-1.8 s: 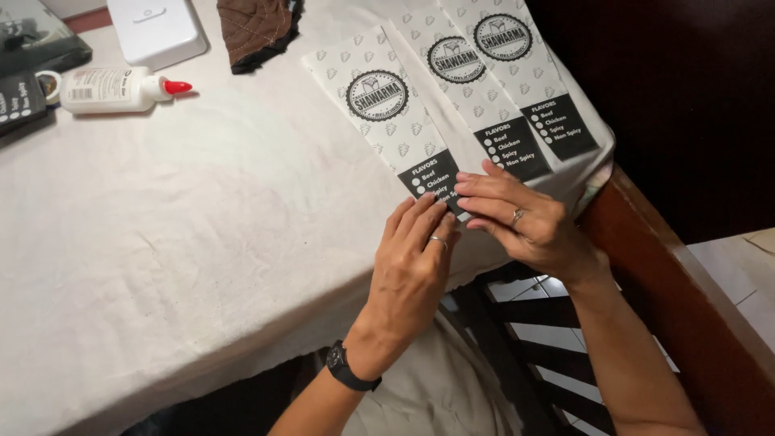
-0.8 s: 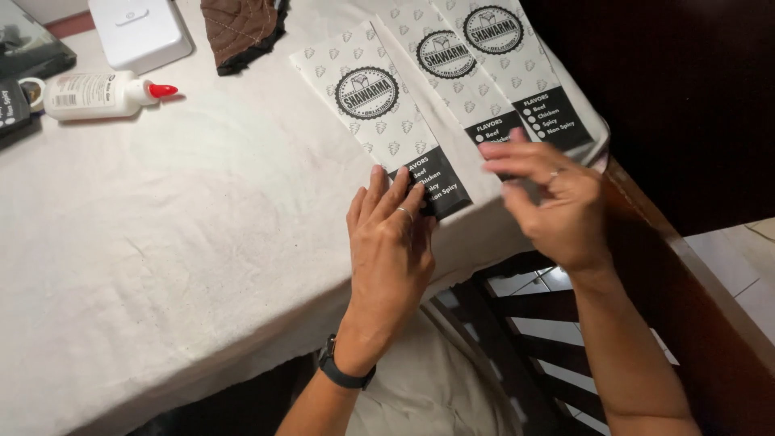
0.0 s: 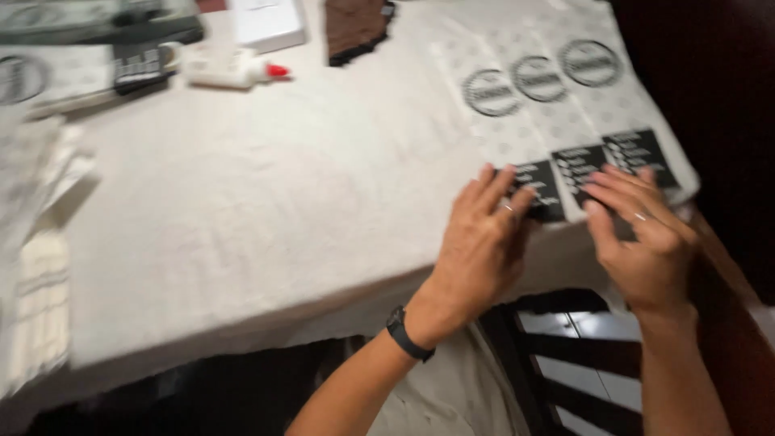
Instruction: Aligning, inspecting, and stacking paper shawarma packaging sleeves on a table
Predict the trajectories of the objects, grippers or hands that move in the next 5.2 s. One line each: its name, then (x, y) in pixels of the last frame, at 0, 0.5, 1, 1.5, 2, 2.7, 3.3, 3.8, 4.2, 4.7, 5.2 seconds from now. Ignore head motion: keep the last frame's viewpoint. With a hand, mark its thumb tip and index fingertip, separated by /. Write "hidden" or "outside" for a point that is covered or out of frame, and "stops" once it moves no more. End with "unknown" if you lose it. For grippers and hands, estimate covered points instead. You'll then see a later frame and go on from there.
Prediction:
shawarma paper sleeve: hidden hidden (200, 204) (364, 172) (397, 156) (398, 151) (439, 139) (461, 136) stops
shawarma paper sleeve: hidden hidden (163, 216) (291, 181) (294, 182) (294, 182) (294, 182) (294, 182) (294, 182) (357, 175) (404, 159)
shawarma paper sleeve: hidden hidden (125, 225) (178, 207) stops
shawarma paper sleeve: hidden hidden (83, 225) (112, 206) stops
shawarma paper sleeve: hidden hidden (49, 216) (56, 196) stops
shawarma paper sleeve: hidden hidden outside (18, 212) stops
right hand: (596, 197)/(586, 191) (606, 211)/(607, 199) (437, 251)/(430, 238) (367, 317)/(348, 260) (421, 276)/(423, 255) (432, 251)/(431, 253) (535, 222)/(530, 203) (540, 220)/(534, 204) (542, 219)/(533, 205) (476, 253)/(478, 224) (453, 273)/(452, 251)

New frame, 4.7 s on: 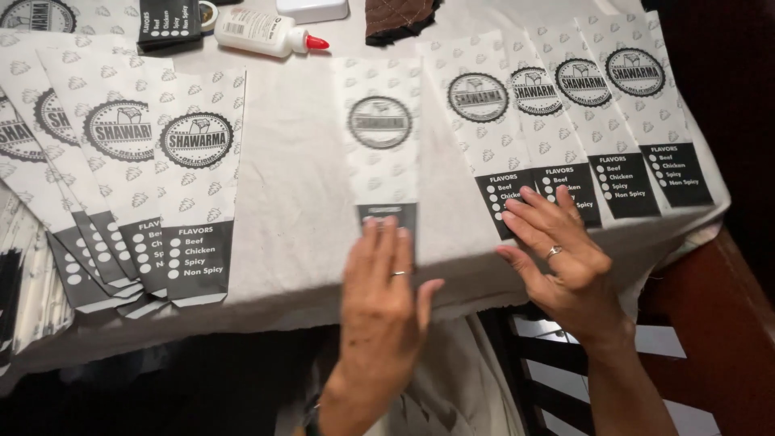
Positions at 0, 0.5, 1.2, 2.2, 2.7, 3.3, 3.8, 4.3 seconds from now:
shawarma paper sleeve: (383, 161) (435, 148) (431, 142) (437, 136) stops
shawarma paper sleeve: (197, 179) (197, 179) (197, 179) (197, 179) (203, 181) (376, 144) stops
left hand: (440, 278)/(405, 230) (454, 256)/(450, 240) (447, 244)/(453, 240) (444, 245)/(454, 216) (241, 258)/(218, 224) (445, 239)/(393, 187) (402, 266)/(392, 248) (398, 259)/(396, 251)
right hand: (499, 247)/(506, 218) (478, 265)/(482, 242) (473, 237)/(481, 241) (508, 232)/(501, 218) (480, 245)/(477, 225) (453, 255)/(450, 222) (406, 271)/(405, 241) (414, 257)/(421, 256)

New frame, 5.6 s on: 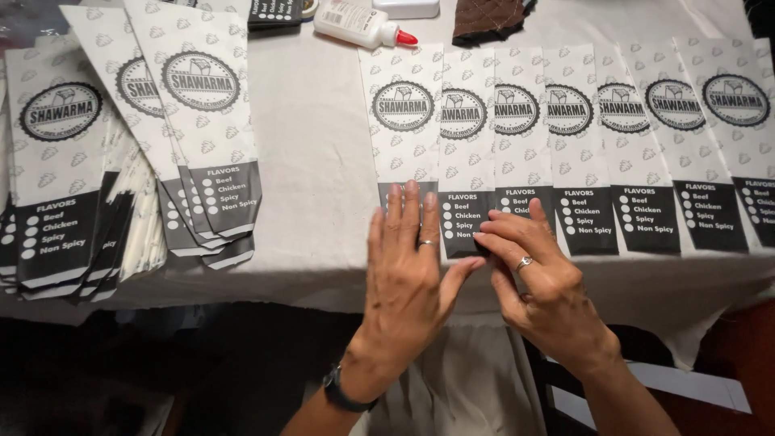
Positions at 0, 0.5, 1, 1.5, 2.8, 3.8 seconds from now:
shawarma paper sleeve: (207, 121) (207, 121) (207, 121) (207, 121) (344, 152) (353, 157)
left hand: (479, 258)/(430, 195) (414, 266)/(410, 247) (405, 248)/(407, 245) (356, 257)/(382, 233) (356, 231)/(346, 224) (369, 234)/(353, 244)
right hand: (490, 258)/(476, 237) (424, 271)/(425, 248) (429, 253)/(434, 256) (427, 259)/(421, 250) (428, 265)/(417, 248) (429, 266)/(414, 252)

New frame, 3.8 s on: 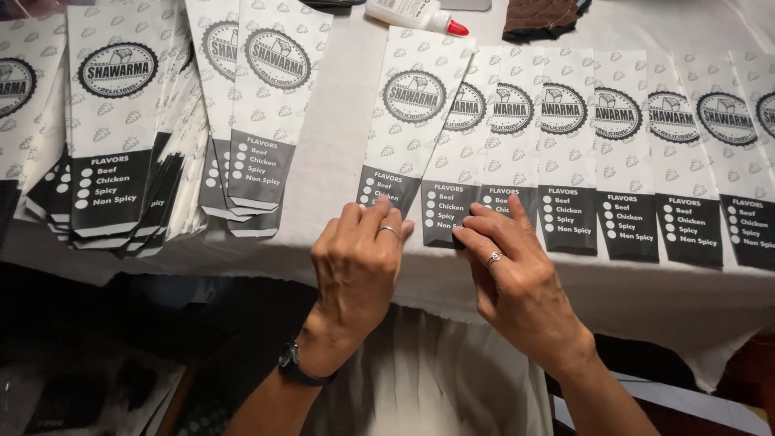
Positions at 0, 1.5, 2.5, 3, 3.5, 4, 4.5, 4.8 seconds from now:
left hand: (408, 214)/(393, 222) (402, 248)/(399, 224) (313, 196)/(318, 173) (278, 181)/(265, 192) (242, 164)/(250, 165) (243, 175)/(251, 188) (289, 155)/(263, 143) (271, 147)/(265, 172)
right hand: (468, 250)/(456, 234) (401, 256)/(402, 229) (404, 228)/(404, 226) (408, 233)/(405, 228) stops

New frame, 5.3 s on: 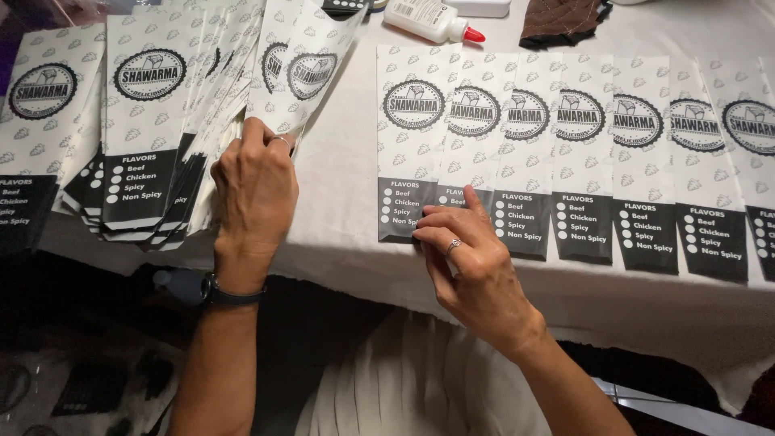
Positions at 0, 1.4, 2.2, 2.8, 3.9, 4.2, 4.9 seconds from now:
shawarma paper sleeve: (297, 108) (344, 131) (339, 131) (341, 132) (354, 134) stops
shawarma paper sleeve: (262, 103) (262, 103) (262, 103) (262, 103) (291, 113) (292, 110) (109, 37)
left hand: (287, 151)/(282, 146) (337, 243)/(331, 213) (334, 238)/(331, 222) (328, 216)/(325, 223) (317, 148)/(267, 127) (304, 145)/(276, 138) (49, 78)/(34, 43)
right hand: (423, 241)/(418, 239) (423, 238)/(401, 225) (345, 240)/(349, 224) (347, 224)/(356, 228) (358, 227)/(359, 231) stops

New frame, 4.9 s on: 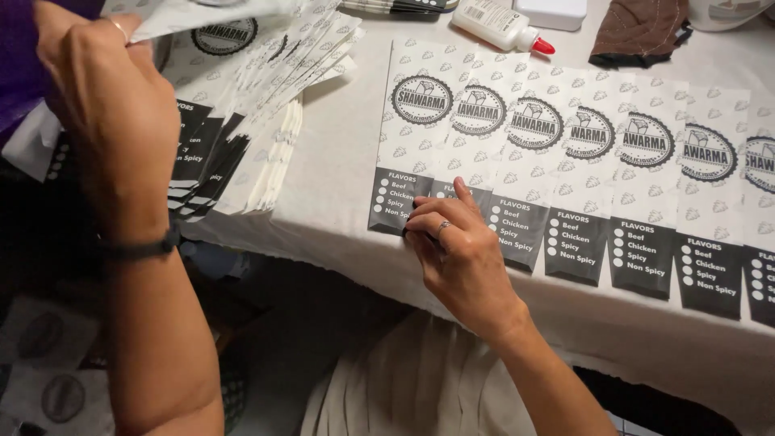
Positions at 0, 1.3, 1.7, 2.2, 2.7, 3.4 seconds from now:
shawarma paper sleeve: (206, 15) (335, 119) (347, 123) (349, 126) (348, 125) (362, 124)
left hand: (139, 48)/(131, 13) (348, 176)/(321, 156) (352, 202)/(345, 172) (331, 226)/(325, 203) (315, 219)/(324, 207) (317, 202)/(322, 196)
right hand: (408, 231)/(411, 233) (413, 228)/(408, 231) (410, 232)/(395, 223) (381, 231)/(373, 220) (342, 218)/(344, 227) (358, 218)/(351, 215)

